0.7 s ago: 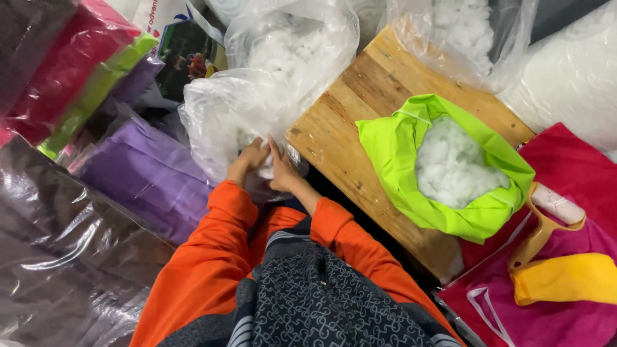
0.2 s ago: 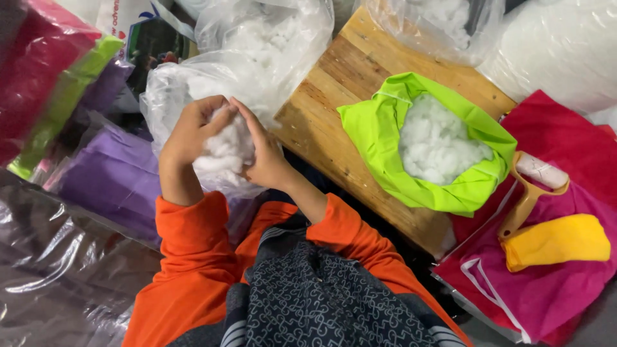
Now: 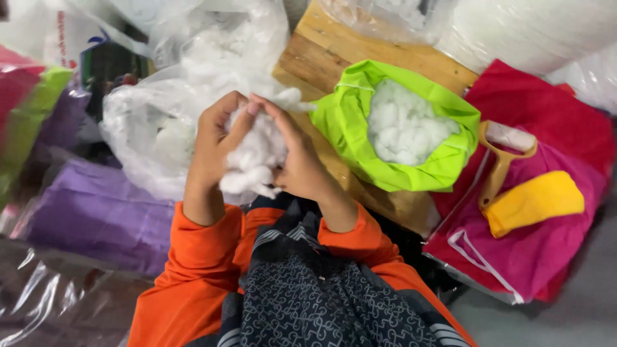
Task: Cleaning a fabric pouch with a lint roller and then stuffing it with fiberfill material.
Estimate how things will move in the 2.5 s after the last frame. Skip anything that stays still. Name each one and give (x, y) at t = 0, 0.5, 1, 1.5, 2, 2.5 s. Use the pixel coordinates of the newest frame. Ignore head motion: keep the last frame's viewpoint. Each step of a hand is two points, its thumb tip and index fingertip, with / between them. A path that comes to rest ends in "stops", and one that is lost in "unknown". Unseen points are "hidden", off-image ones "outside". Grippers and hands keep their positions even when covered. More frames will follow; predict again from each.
handful of white fiberfill: (255, 147) (401, 119) (402, 123) (415, 129) (406, 93) (408, 101)
small tuft of white fiberfill: hidden hidden hidden hidden (403, 192) (366, 207)
left hand: (258, 103)/(257, 117) (390, 93)/(388, 88) (394, 142)/(405, 135) (399, 121)/(408, 112) (392, 92)/(400, 71) (400, 124)/(410, 87)
right hand: (248, 175)/(256, 95) (460, 137)/(465, 126) (425, 137)/(426, 114) (450, 127)/(443, 110) (436, 138)/(448, 103) (360, 223)/(360, 210)

